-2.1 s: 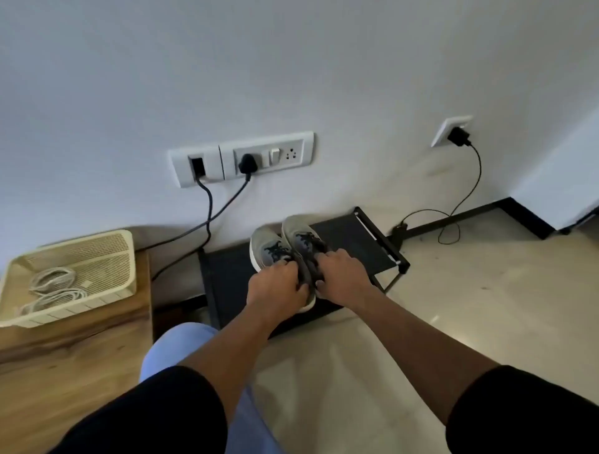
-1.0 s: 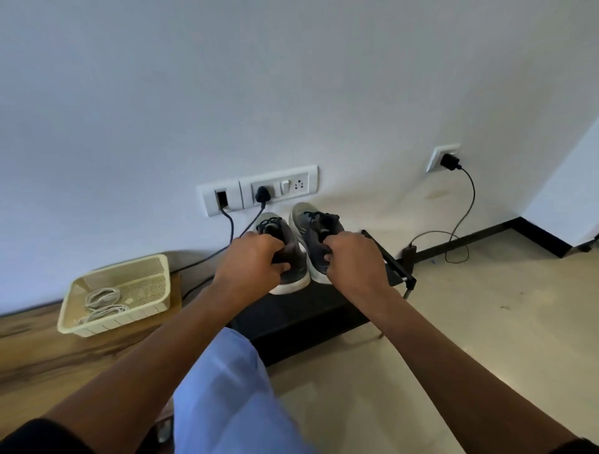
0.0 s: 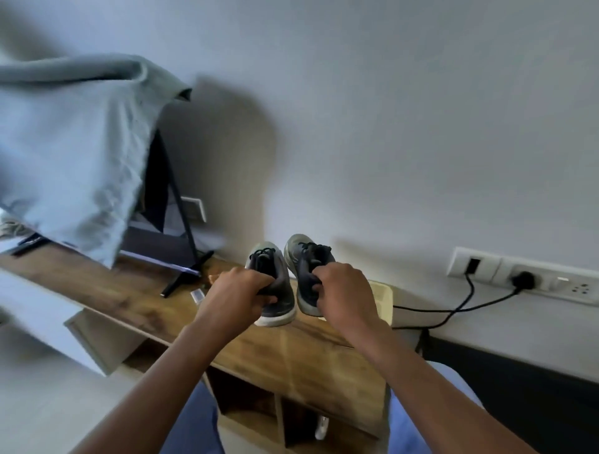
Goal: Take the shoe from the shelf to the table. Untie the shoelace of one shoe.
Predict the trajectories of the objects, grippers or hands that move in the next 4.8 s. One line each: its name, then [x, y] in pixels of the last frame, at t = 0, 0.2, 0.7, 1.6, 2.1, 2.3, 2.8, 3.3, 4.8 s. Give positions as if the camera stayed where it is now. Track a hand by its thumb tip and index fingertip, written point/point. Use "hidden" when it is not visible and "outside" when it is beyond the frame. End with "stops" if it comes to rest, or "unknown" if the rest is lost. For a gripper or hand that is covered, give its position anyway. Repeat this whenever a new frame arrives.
grey sneaker with black laces: [271, 284] [251, 302] [238, 321] [250, 292] stops
grey sneaker with black laces: [310, 273] [289, 288] [274, 314] [284, 312] [287, 324] [289, 324] stops
left hand: [270, 299]/[267, 296] [248, 321]/[248, 322] [236, 343]/[245, 343] [253, 319]/[253, 290] [280, 334]/[284, 329] [273, 331]/[286, 328] [266, 302]/[266, 291] [246, 287]/[236, 280] [287, 307]/[287, 307]
right hand: [320, 285]/[322, 290] [301, 310]/[303, 313] [282, 342]/[275, 339] [273, 332]/[290, 338] [294, 330]/[289, 324] [297, 318]/[293, 316] [304, 296]/[306, 299] [298, 315]/[314, 323] [296, 316]/[293, 301]

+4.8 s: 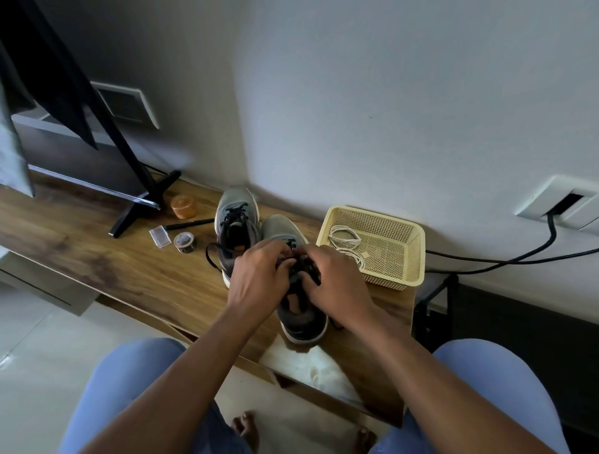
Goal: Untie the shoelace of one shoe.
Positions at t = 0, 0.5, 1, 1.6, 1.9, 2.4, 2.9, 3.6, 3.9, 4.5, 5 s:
grey sneaker with black laces: [297, 281] [293, 285] [296, 290] [291, 293] [290, 295] [292, 292] [292, 290] stops
left hand: [288, 260]/[287, 260] [274, 256]/[275, 257] [290, 267]/[287, 265] [276, 277]/[281, 273] [278, 273]/[279, 272] [294, 268]/[290, 265] [285, 265]/[286, 264] [268, 245]/[274, 244] [290, 267]/[275, 269] [259, 240]/[262, 240] [295, 274]/[284, 265]
right hand: [300, 273]/[297, 251] [301, 276]/[297, 257] [302, 271]/[301, 265] [295, 268]/[291, 264] [292, 262]/[290, 249] [298, 268]/[301, 260] [299, 280]/[297, 262] [298, 277]/[293, 256] [294, 278]/[292, 258] stops

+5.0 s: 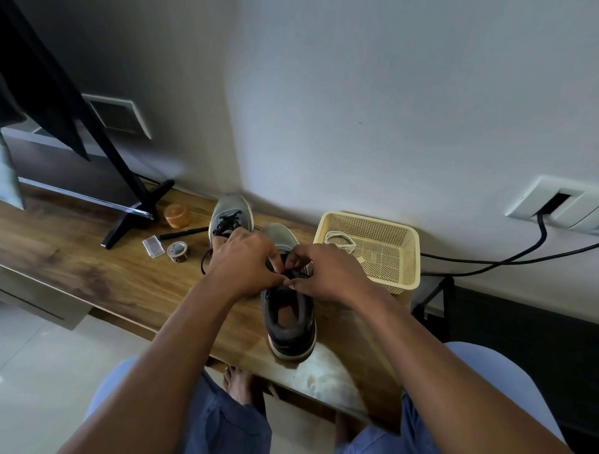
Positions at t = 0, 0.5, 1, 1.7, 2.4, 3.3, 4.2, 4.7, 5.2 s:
left hand: [290, 280]/[279, 271] [246, 232]/[245, 239] [295, 277]/[279, 271] [252, 238]/[254, 236] [269, 254]/[266, 256] [271, 266]/[251, 273] [269, 263]/[249, 268] [267, 265]/[247, 273] [268, 263]/[251, 264]
right hand: [288, 283]/[289, 263] [286, 282]/[287, 261] [288, 282]/[289, 261] [290, 279]/[291, 260] [304, 277]/[298, 265] [286, 274]/[284, 270] [276, 272]/[279, 269] [290, 267]/[286, 250] [298, 255]/[301, 254]

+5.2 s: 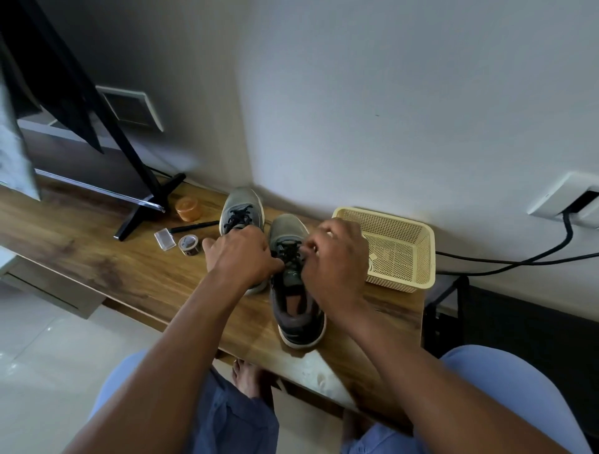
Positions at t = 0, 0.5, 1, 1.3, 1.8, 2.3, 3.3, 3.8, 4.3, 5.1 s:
left hand: [278, 259]/[260, 260] [274, 259]/[256, 267] [264, 262]/[249, 266] [274, 260]/[275, 250] [291, 262]/[289, 254] [263, 250]/[265, 239] [294, 258]/[288, 247] [260, 233]/[253, 235] [292, 267]/[287, 259] [280, 259]/[286, 244]
right hand: [309, 251]/[311, 250] [290, 279]/[290, 277] [332, 223]/[333, 232] [314, 251]/[336, 262] [291, 270]/[311, 260] [301, 270]/[321, 271] [296, 267]/[317, 273] [300, 267]/[319, 272] [293, 267]/[316, 270] [294, 269]/[316, 273]

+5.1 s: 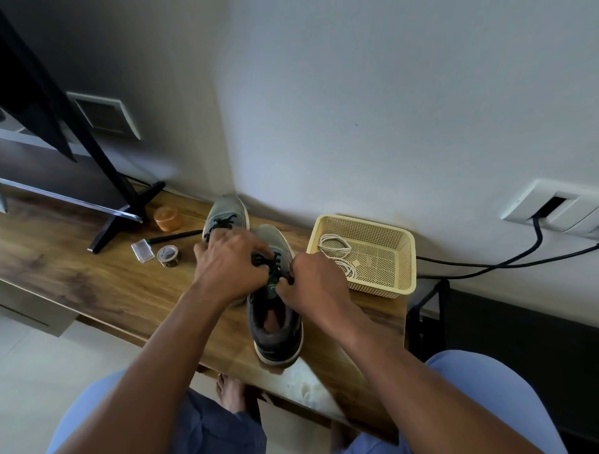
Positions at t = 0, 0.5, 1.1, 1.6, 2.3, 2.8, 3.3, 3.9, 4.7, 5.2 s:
left hand: [265, 268]/[271, 253] [278, 272]/[270, 267] [260, 260]/[258, 255] [235, 253]/[235, 219] [255, 271]/[247, 273] [250, 267]/[249, 271] [246, 268]/[246, 271] [245, 266]/[245, 268] [248, 265]/[244, 266] [244, 266]/[244, 271]
right hand: [279, 278]/[301, 282] [281, 276]/[301, 280] [281, 278]/[301, 282] [273, 276]/[280, 266] [277, 269]/[279, 268] [273, 274]/[270, 270] [289, 249]/[292, 250] [280, 262]/[279, 260] [278, 259]/[277, 257] [264, 278]/[263, 276]

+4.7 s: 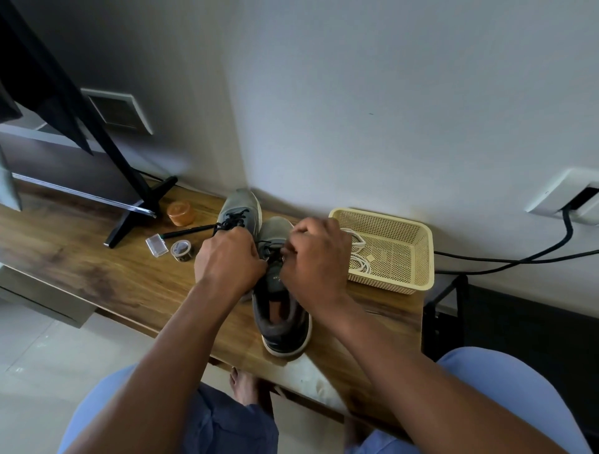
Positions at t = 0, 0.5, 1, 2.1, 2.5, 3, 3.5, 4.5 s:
left hand: [260, 260]/[256, 261] [255, 261]/[256, 267] [271, 261]/[257, 258] [262, 261]/[256, 260] [268, 259]/[281, 249] [271, 254]/[278, 253] [281, 261]/[292, 253] [280, 261]/[287, 251]
right hand: [290, 254]/[289, 253] [276, 274]/[275, 271] [309, 241]/[304, 240] [299, 242]/[316, 253] [300, 270]/[323, 275] [280, 273]/[294, 278] [291, 271]/[299, 281] [292, 273]/[296, 274]

